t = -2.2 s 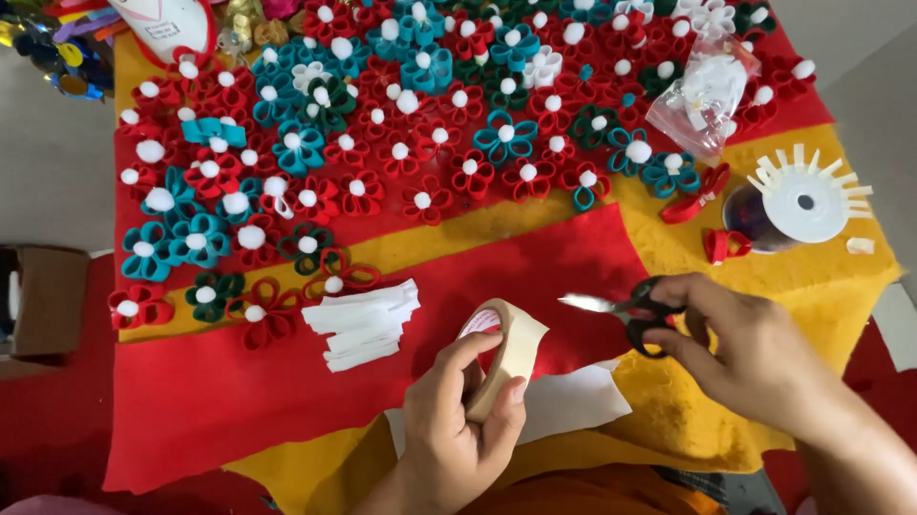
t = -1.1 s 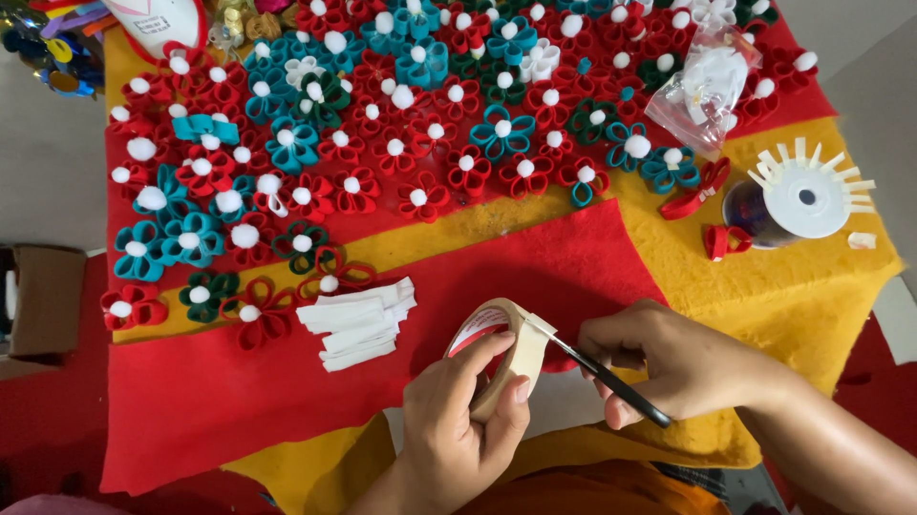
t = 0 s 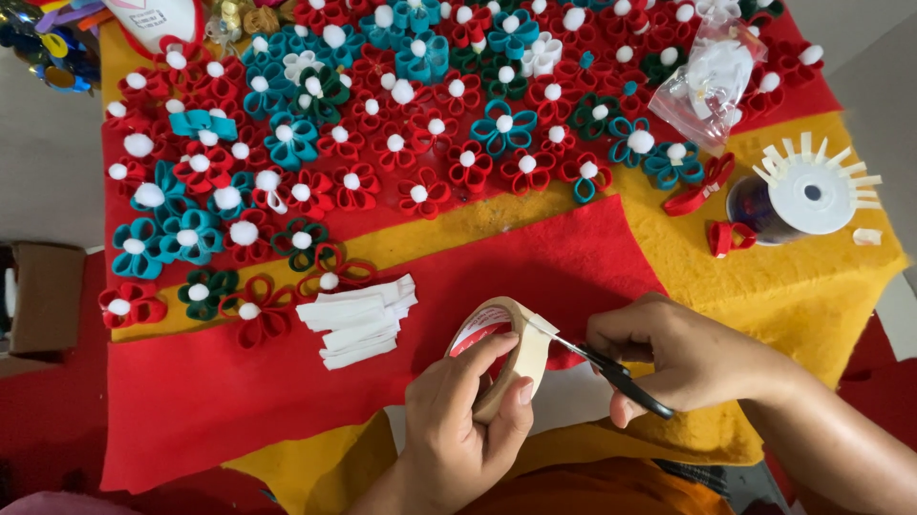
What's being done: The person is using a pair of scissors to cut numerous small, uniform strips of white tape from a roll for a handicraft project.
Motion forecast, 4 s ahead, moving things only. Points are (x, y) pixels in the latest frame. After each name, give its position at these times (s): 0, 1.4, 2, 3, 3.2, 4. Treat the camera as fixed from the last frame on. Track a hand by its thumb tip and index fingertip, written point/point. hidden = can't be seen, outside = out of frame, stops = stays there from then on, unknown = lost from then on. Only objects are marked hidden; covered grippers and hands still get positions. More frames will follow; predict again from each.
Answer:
black-handled scissors: (600, 363) (600, 357) (605, 362) (629, 279) (646, 280) (646, 280)
small cut strip of tape: hidden hidden hidden (584, 269) (579, 269) (878, 236)
right hand: (614, 426)/(628, 386) (605, 415)/(632, 374) (617, 442)/(612, 370) (629, 294)/(634, 255) (592, 290)/(589, 272) (895, 225)/(890, 249)

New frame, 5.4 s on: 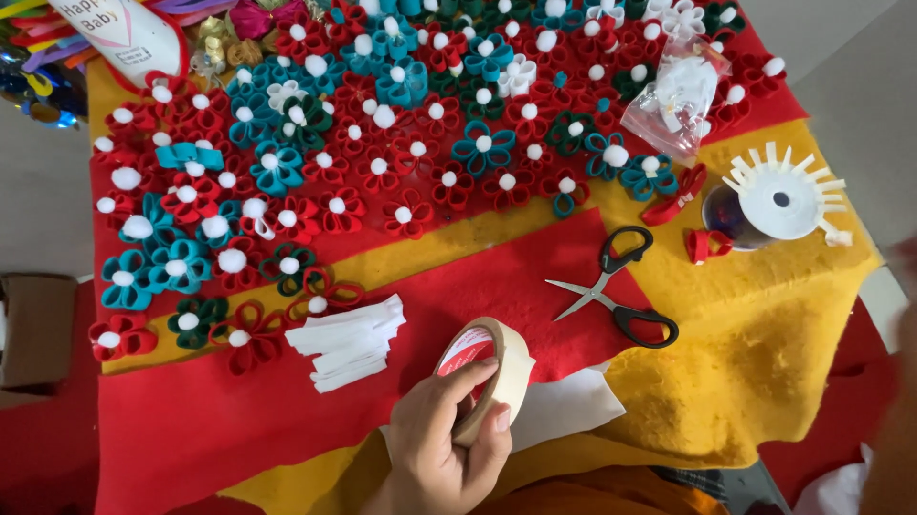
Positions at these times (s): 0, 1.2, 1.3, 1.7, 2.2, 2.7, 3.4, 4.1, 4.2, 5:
roll of cream-white tape: (484, 378) (479, 372) (480, 374) (472, 400) (477, 382) (473, 387) (474, 390) stops
black-handled scissors: (609, 293) (609, 293) (609, 293) (609, 293) (630, 282) (600, 389) (578, 391) stops
left hand: (504, 409)/(490, 367) (523, 403)/(490, 371) (523, 404)/(492, 375) (498, 421)/(472, 400) (503, 402)/(475, 377) (499, 408)/(479, 363) (499, 418)/(481, 370) (509, 424)/(489, 373) stops

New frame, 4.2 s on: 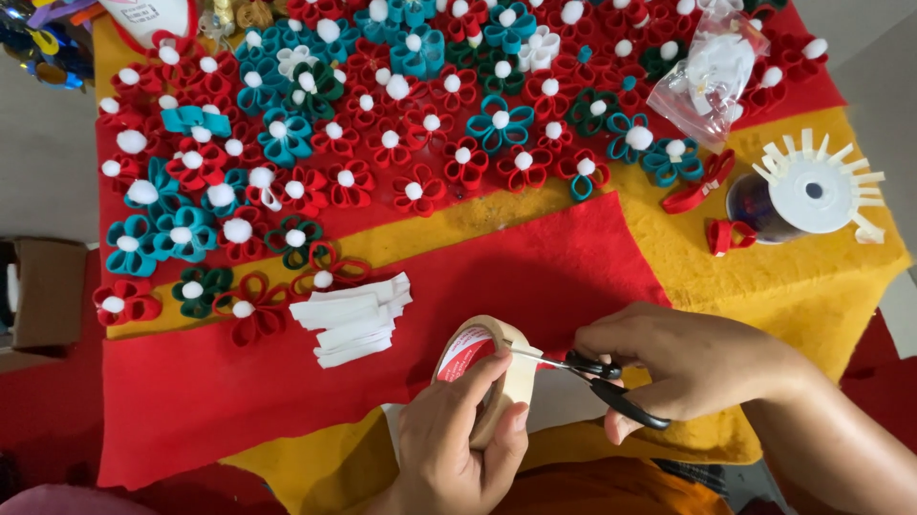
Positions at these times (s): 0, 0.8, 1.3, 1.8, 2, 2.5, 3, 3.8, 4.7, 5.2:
black-handled scissors: (592, 375) (591, 373) (588, 369) (604, 325) (625, 272) (617, 259) stops
small cut strip of tape: hidden hidden hidden (551, 298) (583, 258) (572, 257) (566, 257) (879, 168) (842, 154) (835, 149)
right hand: (604, 446)/(616, 391) (603, 437)/(624, 389) (615, 398)/(618, 390) (646, 358)/(617, 323) (650, 318)/(643, 230) (643, 287)/(661, 223) (579, 259)/(583, 256) (897, 163)/(895, 183) (860, 160)/(882, 174) (840, 164)/(878, 164)

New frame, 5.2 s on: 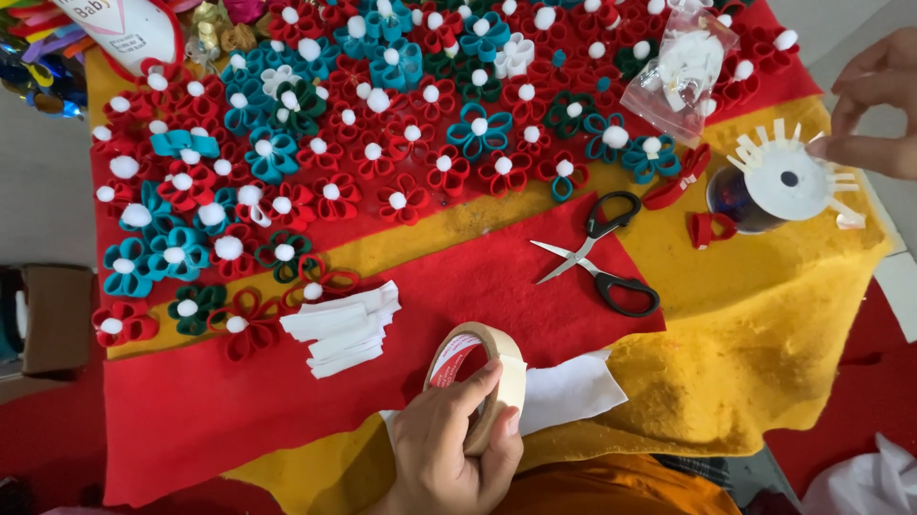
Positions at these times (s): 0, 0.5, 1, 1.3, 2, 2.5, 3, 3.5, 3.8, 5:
small cut strip of tape: (817, 140) (828, 166) (839, 193) (846, 211) hidden hidden hidden (824, 220) stops
left hand: (510, 411)/(490, 367) (509, 410)/(489, 368) (505, 411)/(488, 366) (508, 409)/(489, 363) (510, 412)/(490, 366) (510, 410)/(490, 364) (510, 411)/(491, 366) (508, 414)/(476, 366) (510, 414)/(472, 383) (495, 412)/(482, 429)

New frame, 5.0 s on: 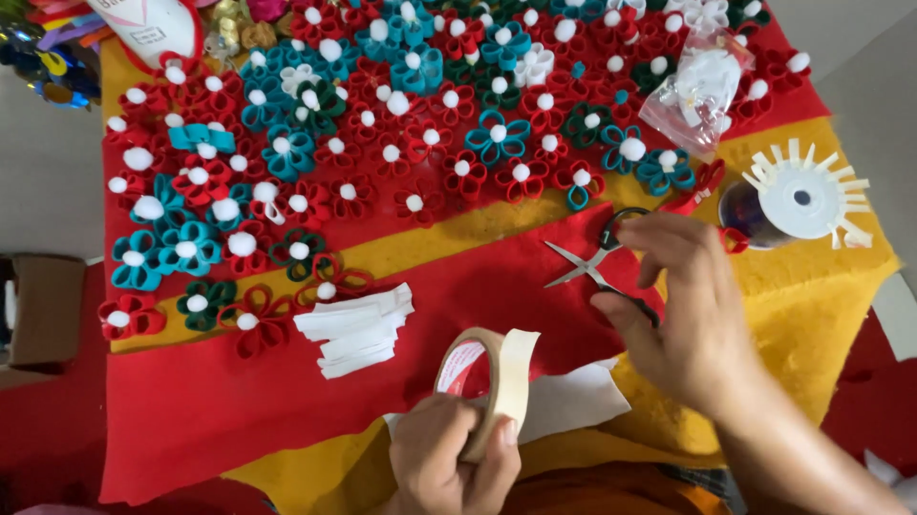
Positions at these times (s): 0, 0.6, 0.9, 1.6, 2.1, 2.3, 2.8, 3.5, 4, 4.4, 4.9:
black-handled scissors: (603, 267) (634, 299) (613, 377) (591, 364) (582, 358) (581, 355) (583, 357) (579, 354) (589, 344) (619, 294) (612, 298)
small cut strip of tape: hidden hidden hidden hidden hidden hidden hidden hidden (538, 319) (577, 284) (570, 285)
left hand: (508, 421)/(495, 438) (524, 421)/(511, 433) (511, 418)/(493, 436) (494, 411)/(478, 434) (495, 412)/(478, 432) (497, 411)/(479, 432) (496, 413)/(479, 431) (498, 415)/(482, 434) (503, 423)/(480, 443) stops
right hand: (589, 302)/(620, 244) (670, 326)/(664, 288) (637, 437)/(616, 363) (597, 425)/(612, 368) (586, 418)/(601, 364) (587, 420)/(603, 365) (587, 420)/(606, 365) (586, 417)/(611, 363) (600, 397)/(607, 335) (652, 339)/(633, 244) (579, 306)/(587, 276)

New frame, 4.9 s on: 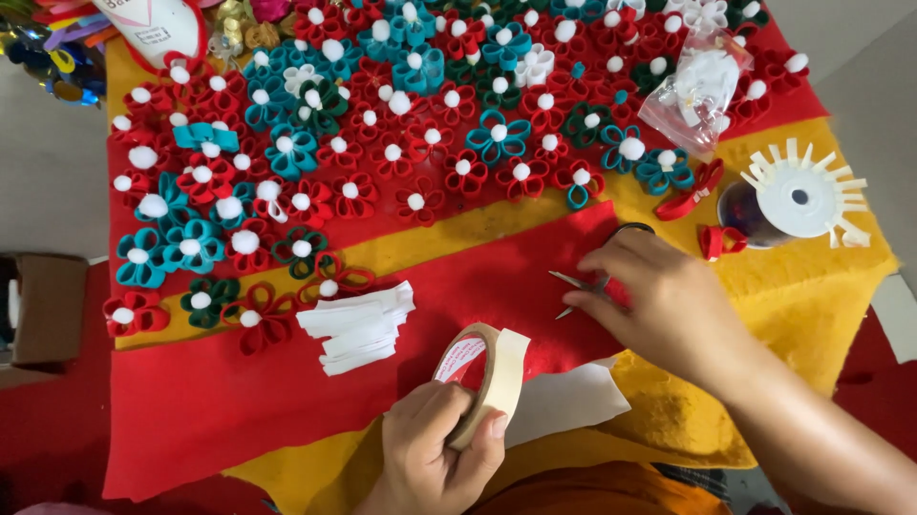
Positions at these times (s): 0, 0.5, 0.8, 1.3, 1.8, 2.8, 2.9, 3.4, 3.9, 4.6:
black-handled scissors: (608, 289) (608, 289) (608, 289) (608, 289) (608, 289) (608, 289) (608, 289) (608, 289) (608, 289) (631, 303)
small cut strip of tape: (569, 279) hidden hidden hidden (864, 202) (856, 192) (855, 190) (838, 219) (852, 220) (852, 220)
right hand: (578, 299)/(586, 270) (637, 274)/(644, 265) (763, 229)/(830, 162) (861, 233)/(830, 156) (877, 196)/(863, 229) (829, 207)/(841, 245) (849, 185)/(846, 235) (831, 207)/(837, 239) (832, 232)/(856, 205) (655, 339)/(650, 277)

